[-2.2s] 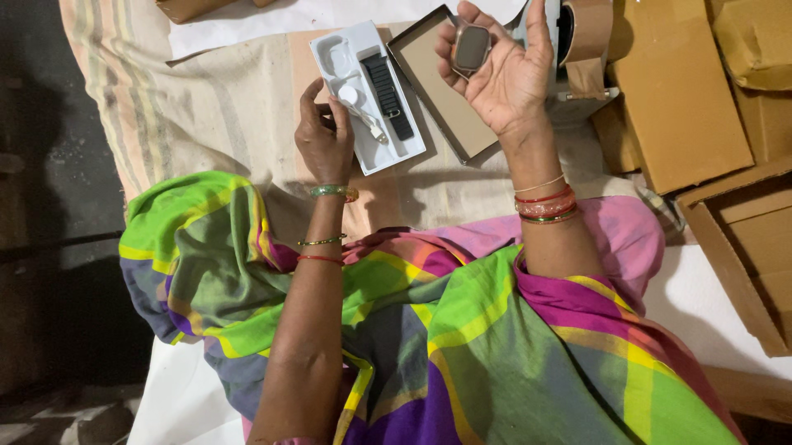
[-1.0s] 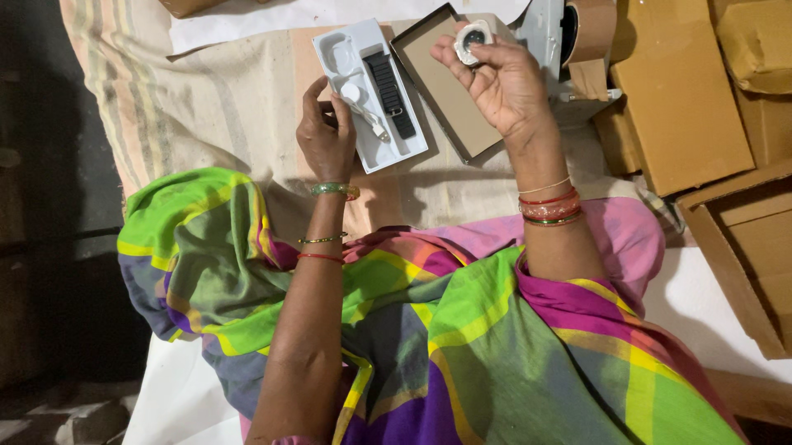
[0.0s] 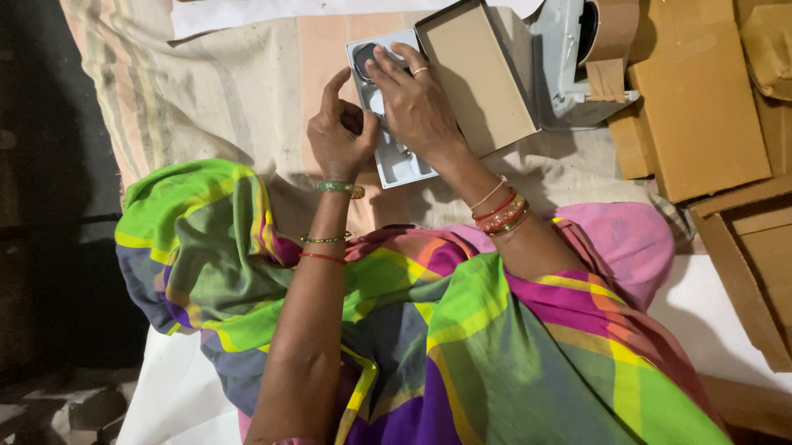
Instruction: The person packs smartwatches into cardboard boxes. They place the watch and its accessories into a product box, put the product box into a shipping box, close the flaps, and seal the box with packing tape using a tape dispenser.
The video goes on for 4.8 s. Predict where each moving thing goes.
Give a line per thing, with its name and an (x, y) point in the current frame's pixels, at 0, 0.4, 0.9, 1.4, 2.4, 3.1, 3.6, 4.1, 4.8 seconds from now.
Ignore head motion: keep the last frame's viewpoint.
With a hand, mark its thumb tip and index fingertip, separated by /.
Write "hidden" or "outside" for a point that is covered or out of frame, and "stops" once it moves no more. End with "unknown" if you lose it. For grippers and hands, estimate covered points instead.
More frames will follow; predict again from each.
black ULTRA smartwatch box (lid): (476, 79) (476, 79) (476, 79) (413, 66) (393, 94) (399, 76) (385, 65) (379, 84) (379, 84)
left hand: (369, 112)/(347, 69) (368, 111)/(348, 70) (359, 103)/(335, 67) (360, 100)/(337, 68) (356, 88)/(352, 83) (399, 87)/(377, 73) (422, 35)/(387, 1) outside outside
right hand: (387, 89)/(373, 61) (389, 97)/(375, 57) (502, 99)/(532, 74) (432, 124)/(457, 76) (395, 188)/(407, 114) (422, 148)/(421, 99) (579, 28)/outside (686, 4)/outside (754, 3)/(737, 3)

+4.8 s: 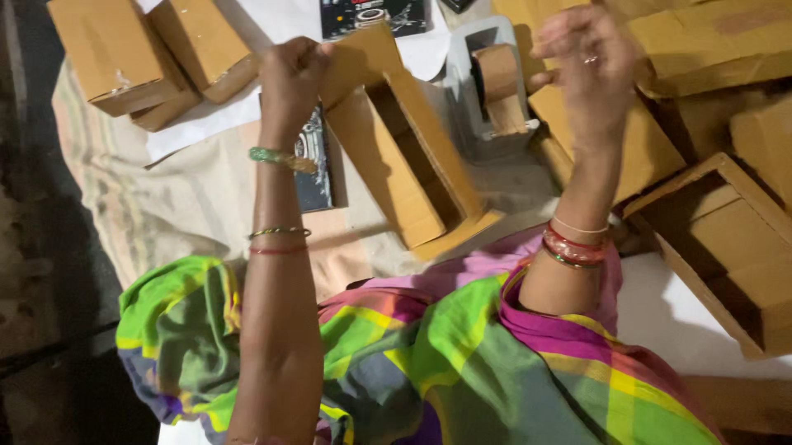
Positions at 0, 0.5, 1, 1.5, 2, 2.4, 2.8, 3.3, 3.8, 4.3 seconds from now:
black ULTRA smartwatch box (lid): (306, 155) (300, 142) (274, 117) (391, 86) (353, 113) (366, 117) (360, 99) (381, 137) (389, 141) (395, 139)
brown cardboard shipping box: (402, 148) (380, 153) (380, 153) (389, 158) (401, 195) (410, 202) (399, 167) (404, 141) stops
left hand: (327, 45)/(322, 61) (339, 158)/(263, 125) (351, 122)/(231, 92) (402, 170)/(320, 121) (387, 160)/(347, 123) (386, 167)/(325, 112) (356, 140)/(327, 108) (371, 147)/(352, 84) (364, 140)/(346, 76) (365, 139)/(356, 72)
right hand: (562, 37)/(558, 37) (461, 78)/(479, 47) (420, 79)/(409, 61) (452, 55)/(444, 46) (392, 95)/(388, 75) (409, 88)/(410, 64) (409, 78)/(419, 58) (405, 124)/(418, 74) (409, 141)/(425, 53) (439, 146)/(443, 105)

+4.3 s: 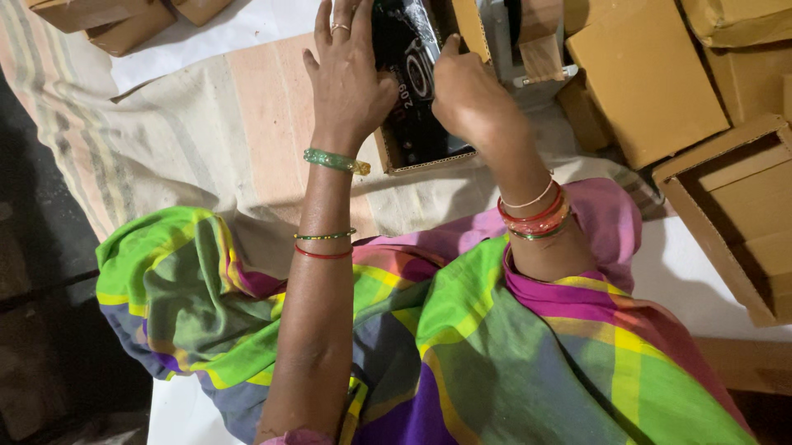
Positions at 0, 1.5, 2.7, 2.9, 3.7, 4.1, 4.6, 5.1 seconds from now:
black ULTRA smartwatch box (lid): (415, 79) (406, 72) (431, 72) (431, 72) (431, 72) hidden hidden hidden
left hand: (370, 81)/outside (376, 75)/outside (370, 49)/(386, 19) (380, 46)/(389, 36) (417, 48)/(372, 4) (415, 73)/(369, 22) (413, 51)/(355, 0) (414, 57)/(364, 2)
right hand: (454, 92)/(461, 42) (444, 121)/(431, 112) (471, 137)/(445, 98) (458, 96)/(442, 64) (480, 52)/(486, 40) (464, 79)/(462, 26) (455, 84)/(448, 26) (476, 168)/(437, 51)

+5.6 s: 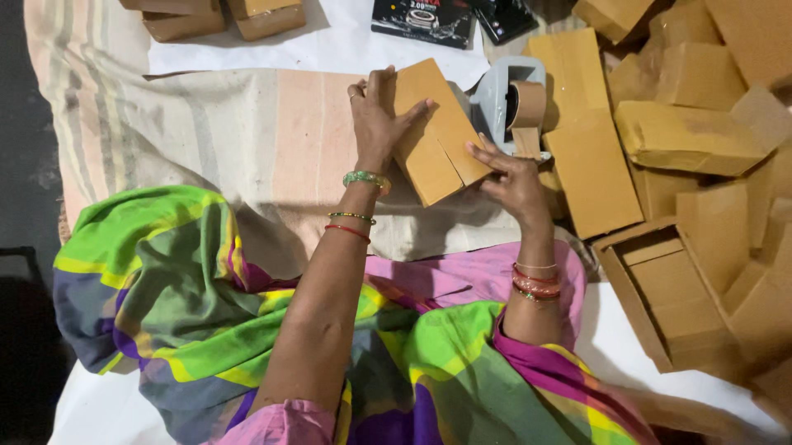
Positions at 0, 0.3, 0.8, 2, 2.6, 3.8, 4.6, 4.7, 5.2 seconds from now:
brown cardboard shipping box: (429, 132) (426, 118) (423, 114) (419, 98) (422, 95) (423, 91) (432, 94) (432, 93) (426, 91)
strip of brown packing tape: hidden hidden hidden hidden hidden (538, 128) (455, 86) (440, 86) (435, 91)
left hand: (429, 105)/(390, 70) (418, 101)/(369, 86) (440, 113)/(403, 72) (449, 137)/(434, 93) (450, 132)/(431, 89) (452, 133)/(436, 83) (447, 143)/(407, 69) stops
right hand: (484, 184)/(472, 141) (494, 156)/(492, 126) (470, 137)/(492, 107) (552, 129)/(566, 130) (563, 121)/(568, 115) (535, 147)/(539, 150) (462, 87)/(465, 81) (446, 81)/(448, 76) (439, 87)/(480, 64)

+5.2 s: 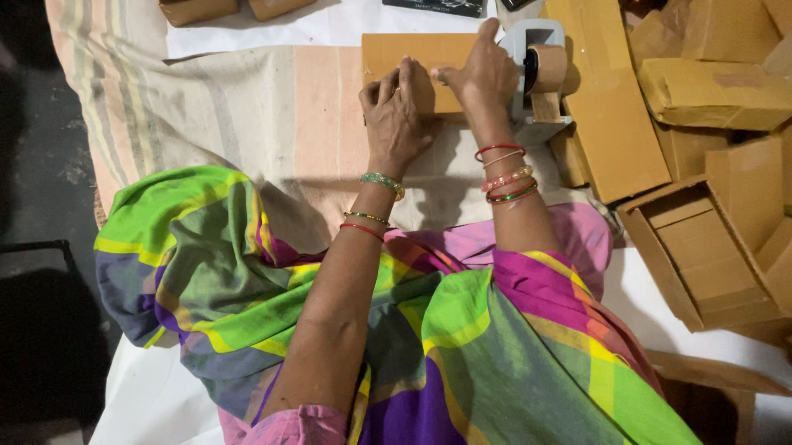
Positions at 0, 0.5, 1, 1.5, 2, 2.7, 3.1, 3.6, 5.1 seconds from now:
brown cardboard shipping box: (423, 74) (428, 73) (431, 73) (427, 76) (422, 75) (444, 85) (429, 102) (434, 98) (427, 104)
left hand: (441, 125)/(402, 54) (419, 109)/(401, 54) (414, 106)/(417, 62) (433, 107)/(405, 61) (385, 68)/(338, 48) (376, 100)/(371, 67) (347, 133)/(368, 100) (381, 118)/(377, 106) (378, 107)/(367, 109)
right hand: (437, 69)/(479, 42) (425, 104)/(432, 69) (425, 113)/(428, 81) (470, 90)/(483, 51) (471, 84)/(483, 58) (486, 109)/(497, 69) (477, 102)/(467, 94) (380, 145)/(385, 100) (468, 106)/(484, 97)

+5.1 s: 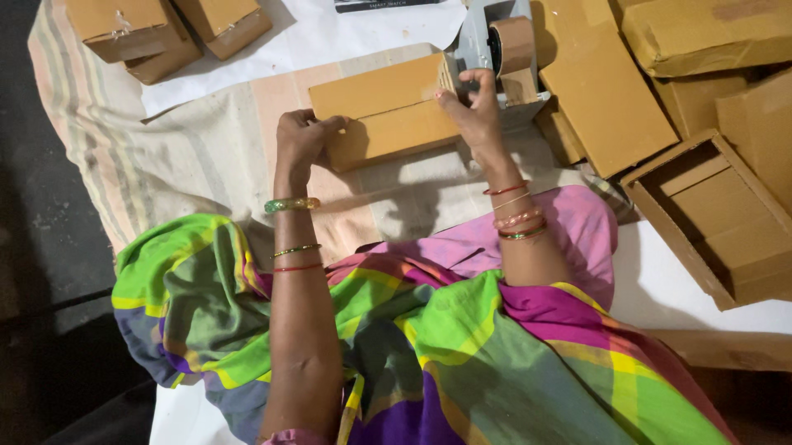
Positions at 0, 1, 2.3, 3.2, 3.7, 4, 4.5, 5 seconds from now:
brown cardboard shipping box: (385, 109) (375, 99) (392, 113) outside outside stops
black ULTRA smartwatch box: (386, 4) (386, 4) (386, 4) (386, 4) (386, 4) outside outside (390, 91)
left hand: (342, 120)/(335, 123) (327, 144)/(335, 125) (358, 132)/(345, 137) (209, 20)/(218, 25) outside (372, 37)/outside (377, 37)/outside (402, 100)/(376, 107)
right hand: (440, 93)/(458, 78) (405, 111)/(396, 90) (453, 84)/(459, 60) (437, 103)/(429, 81) (432, 113)/(430, 90) (436, 113)/(432, 92) (441, 97)/(437, 82) (419, 114)/(422, 84)

